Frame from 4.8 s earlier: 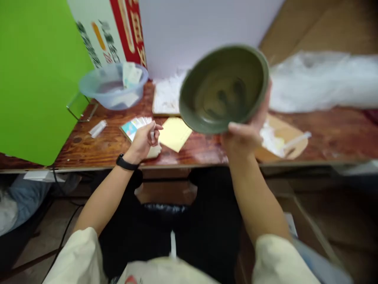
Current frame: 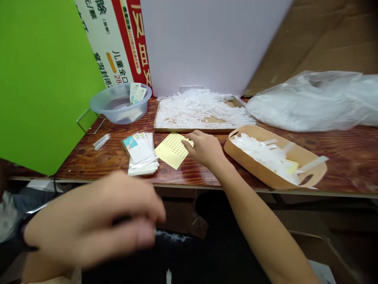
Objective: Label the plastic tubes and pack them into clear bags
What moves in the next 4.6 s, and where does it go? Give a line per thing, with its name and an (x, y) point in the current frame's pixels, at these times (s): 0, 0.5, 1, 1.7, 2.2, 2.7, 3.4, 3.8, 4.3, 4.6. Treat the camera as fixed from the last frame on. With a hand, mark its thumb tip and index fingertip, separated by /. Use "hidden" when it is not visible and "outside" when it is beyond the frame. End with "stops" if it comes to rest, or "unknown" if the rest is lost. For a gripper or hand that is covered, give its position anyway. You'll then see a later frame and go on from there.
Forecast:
bunch of clear plastic tubes: (102, 142) (102, 142) (105, 133) (133, 144) (143, 145) (151, 140) (158, 141) (160, 141) (155, 150) (154, 145)
clear bag with printed card: (138, 148) (138, 148) (138, 148) (138, 148) (138, 148) (138, 148) (142, 151) (142, 152) (141, 148) (137, 140)
left hand: (149, 179)/(144, 177) (62, 254)/(75, 246) (103, 122)/(106, 123) (128, 127)/(140, 134) (134, 134)/(138, 139) (140, 149)/(140, 146) (154, 177)/(151, 158) (148, 170)/(153, 167) (135, 147)/(138, 149) (144, 148)/(148, 144)
right hand: (185, 141)/(186, 140) (177, 148)/(178, 146) (172, 145)/(172, 145) (140, 147)/(139, 147) (147, 149)/(143, 142) (149, 143)/(152, 140) (160, 143)/(162, 142) (163, 142)/(164, 140) (153, 150)/(155, 150) (150, 146)/(153, 142)

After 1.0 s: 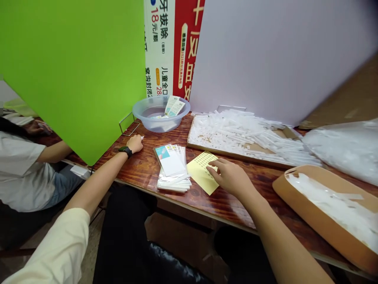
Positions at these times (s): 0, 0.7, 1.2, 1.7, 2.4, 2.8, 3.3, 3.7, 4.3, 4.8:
bunch of clear plastic tubes: (142, 138) (177, 158) (184, 160) (193, 158) (201, 161) (204, 161) (194, 168) (192, 162) (198, 154) (181, 158)
clear bag with printed card: (169, 161) (169, 161) (169, 161) (169, 161) (174, 164) (174, 165) (174, 161) (173, 153) (184, 142) (169, 148)
white adhesive backing strip: hidden hidden hidden hidden hidden hidden hidden hidden (211, 165) (195, 176)
left hand: (144, 128)/(145, 129) (178, 142)/(185, 150) (180, 149)/(179, 154) (180, 164)/(177, 160) (186, 197)/(183, 174) (182, 187)/(185, 184) (173, 160)/(174, 162) (185, 164)/(188, 160) (196, 174)/(199, 161) (179, 148)/(174, 143)
right hand: (210, 167)/(209, 166) (187, 165)/(181, 162) (189, 166)/(185, 157) (194, 162)/(193, 157) (206, 164)/(205, 162) (209, 165)/(207, 161) (196, 170)/(194, 168) (191, 163)/(191, 159) (202, 154)/(200, 147) (182, 163)/(180, 157)

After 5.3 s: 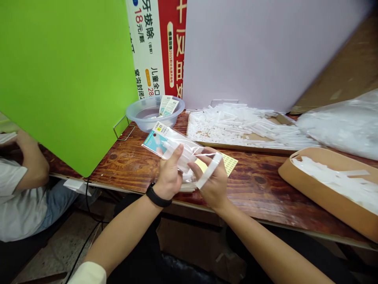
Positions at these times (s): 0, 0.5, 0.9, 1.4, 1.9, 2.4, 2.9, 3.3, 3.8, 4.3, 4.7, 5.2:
clear bag with printed card: (175, 149) (180, 151) (182, 151) (178, 148) (189, 173) (187, 179) (189, 169) (197, 146) (201, 140) (204, 136) (190, 144) (211, 148)
white adhesive backing strip: (209, 170) (212, 179) (215, 181) (211, 174) (230, 168) (204, 140) (197, 136) (205, 145) (191, 160) (193, 149) (175, 152) (192, 165)
left hand: (183, 144)/(179, 140) (174, 142)/(175, 139) (186, 147)/(179, 140) (183, 145)/(176, 140) (181, 152)/(183, 141) (187, 148)/(186, 154) (184, 146)/(183, 154) (183, 150)/(183, 147) (179, 145)/(177, 145) (178, 142)/(180, 145) (169, 142)/(169, 145) (194, 161)/(200, 161)
right hand: (189, 163)/(191, 155) (189, 163)/(194, 151) (190, 160)/(190, 151) (188, 162)/(186, 161) (198, 174)/(209, 181) (212, 150)/(199, 164) (209, 151)/(209, 157) (216, 155)/(215, 160) (207, 159)/(213, 166) (207, 158)/(213, 164) (183, 173)/(185, 182) (201, 164)/(198, 162)

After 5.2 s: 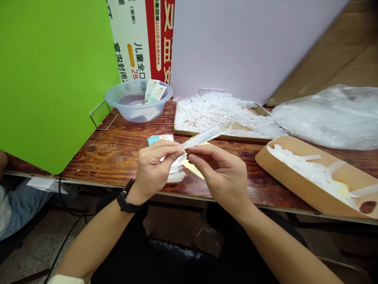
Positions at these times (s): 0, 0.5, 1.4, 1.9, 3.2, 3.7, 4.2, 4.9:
clear bag with printed card: (201, 138) (205, 134) (193, 156) (201, 169) (175, 141) (181, 142) (184, 142) (188, 144)
white adhesive backing strip: (181, 157) (185, 161) (179, 166) (186, 169) (185, 196) hidden hidden hidden
left hand: (183, 152)/(189, 153) (187, 157)/(195, 157) (175, 144)/(176, 147) (194, 166)/(195, 160) (166, 140)/(158, 128) (178, 153)/(164, 129) (178, 157)/(164, 130) (185, 157)/(168, 129)
right hand: (190, 156)/(187, 153) (189, 156)/(193, 162) (202, 143)/(209, 137) (197, 156)/(203, 161) (199, 186)/(195, 194) unknown

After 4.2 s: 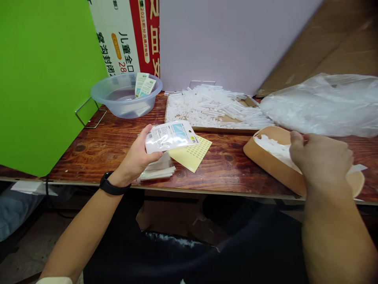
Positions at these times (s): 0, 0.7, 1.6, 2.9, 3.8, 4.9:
clear bag with printed card: (171, 136) (162, 138) (169, 143) (159, 166) (132, 93) (132, 93)
left hand: (166, 152)/(152, 125) (172, 152)/(156, 124) (185, 162)/(168, 126) (142, 139)/(143, 142) (130, 142)/(132, 138) (167, 148)/(163, 134)
right hand: (293, 138)/(297, 142) (334, 130)/(321, 129) (232, 167)/(224, 162) (153, 180)/(151, 175) (190, 109)/(189, 110) (154, 119)/(148, 128)

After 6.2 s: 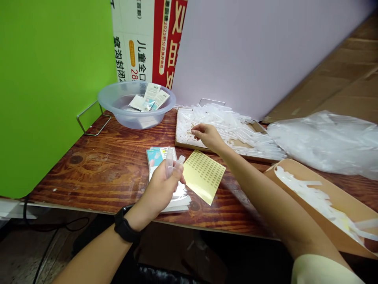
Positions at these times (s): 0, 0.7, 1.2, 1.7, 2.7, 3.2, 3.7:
bunch of clear plastic tubes: (174, 166) (181, 167) (186, 169) (190, 173) (187, 179) (183, 168) (193, 187)
left hand: (183, 163)/(181, 173) (190, 168)/(186, 170) (195, 165)/(189, 181) (196, 164)/(190, 181) (195, 167)/(184, 183) (195, 165)/(184, 185) (188, 188)/(178, 202)
right hand: (192, 131)/(191, 133) (201, 162)/(204, 159) (200, 167)/(201, 162) (199, 171)/(201, 169) (198, 178)/(191, 178) (207, 169)/(207, 166) (214, 191)/(213, 184)

